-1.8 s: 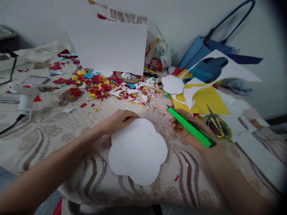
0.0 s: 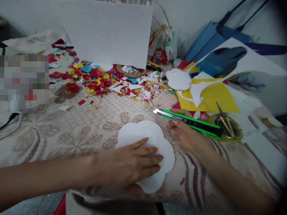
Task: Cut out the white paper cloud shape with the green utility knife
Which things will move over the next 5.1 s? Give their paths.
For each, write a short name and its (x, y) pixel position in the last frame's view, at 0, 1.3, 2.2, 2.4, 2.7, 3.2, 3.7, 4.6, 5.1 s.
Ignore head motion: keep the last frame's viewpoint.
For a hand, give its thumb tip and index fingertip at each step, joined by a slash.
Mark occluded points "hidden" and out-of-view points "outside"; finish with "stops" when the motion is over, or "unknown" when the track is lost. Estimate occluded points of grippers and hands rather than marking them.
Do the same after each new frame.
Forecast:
green utility knife: (189, 122) (180, 120) (177, 122) (177, 122) (177, 123) (178, 125) (180, 124) (182, 125) (186, 135)
large white paper cloud shape: (145, 155) (145, 168) stops
left hand: (149, 195)/(162, 170) (142, 206)/(163, 191) (142, 209)/(162, 188) (142, 209)/(162, 188) (142, 209)/(162, 188) (143, 209)/(163, 188) (142, 208)/(163, 189) (147, 205)/(165, 191) (143, 198)/(164, 188)
right hand: (172, 121)/(175, 116) (168, 127)/(165, 125) (163, 131)/(160, 128) (163, 132)/(160, 129) (163, 133)/(160, 129) (160, 136)/(159, 132) (166, 134)/(163, 130) (165, 134)/(164, 130) (164, 142)/(162, 137)

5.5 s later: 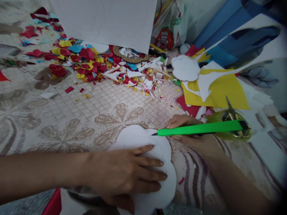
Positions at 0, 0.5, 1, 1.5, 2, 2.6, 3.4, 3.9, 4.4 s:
green utility knife: (197, 129) (195, 130) (197, 135) (195, 135) (194, 136) (192, 134) (193, 135) (193, 136) (205, 141)
left hand: (138, 204)/(161, 190) (137, 202)/(160, 190) (137, 200)/(161, 190) (141, 210)/(166, 192) stops
right hand: (172, 137)/(172, 130) (169, 138)/(168, 131) (169, 141)/(166, 134) (171, 141)/(168, 134) (173, 142)/(168, 135) (196, 157)/(163, 133) (183, 144)/(165, 136) (172, 144)/(159, 132) (180, 150)/(167, 136)

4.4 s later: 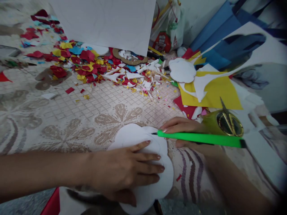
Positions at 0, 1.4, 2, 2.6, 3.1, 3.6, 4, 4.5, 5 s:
green utility knife: (199, 138) (193, 132) (193, 131) (193, 132) (188, 130) (196, 135) (202, 123) (194, 123) (193, 123)
left hand: (139, 207)/(161, 183) (141, 201)/(161, 175) (142, 201)/(162, 175) (142, 201)/(162, 175) (142, 200)/(162, 175) (143, 194)/(162, 172) (153, 209)/(166, 166) (104, 163)/(115, 151) (114, 177)/(128, 163)
right hand: (177, 147)/(164, 134) (168, 134)/(164, 128) (167, 134)/(163, 128) (167, 134)/(163, 128) (166, 134)/(160, 130) (173, 138)/(166, 132) (182, 120)/(179, 116) (178, 117)/(175, 116) (179, 119)/(173, 111)

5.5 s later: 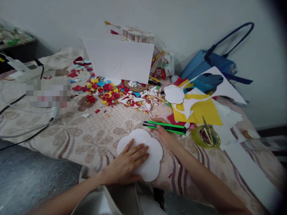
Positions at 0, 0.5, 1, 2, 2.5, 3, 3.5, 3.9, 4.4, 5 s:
green utility knife: (165, 127) (165, 134) (163, 134) (167, 132) (164, 136) (165, 137) (171, 138) (167, 142) (166, 143) (171, 142)
left hand: (141, 180)/(149, 157) (143, 171)/(150, 156) (143, 171)/(150, 156) (143, 170)/(151, 155) (144, 170)/(150, 155) (144, 170)/(150, 155) (144, 169)/(150, 155) (145, 169)/(150, 154) (145, 168)/(150, 154) (147, 167)/(150, 153)
right hand: (156, 125)/(151, 121) (152, 135)/(150, 131) (152, 134)/(149, 131) (154, 131)/(151, 127) (151, 135)/(148, 132) (152, 137)/(149, 133) (155, 136)/(153, 133) (154, 138)/(150, 135) (152, 140)/(150, 135) (158, 138)/(154, 134)

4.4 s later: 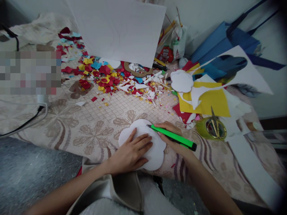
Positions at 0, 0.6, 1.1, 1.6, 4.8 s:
green utility knife: (172, 136) (179, 136) (173, 137) (172, 138) hidden
right hand: (157, 133)/(154, 127) (164, 131)/(160, 126) (159, 133)/(155, 128) (158, 133)/(153, 128) unknown

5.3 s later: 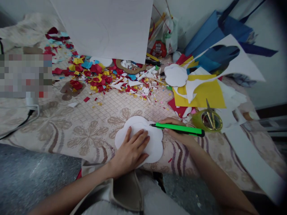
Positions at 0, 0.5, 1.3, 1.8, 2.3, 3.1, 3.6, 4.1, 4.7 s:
green utility knife: hidden hidden (179, 131) (178, 132) (177, 134) (179, 136) (179, 136) (178, 137) (187, 136)

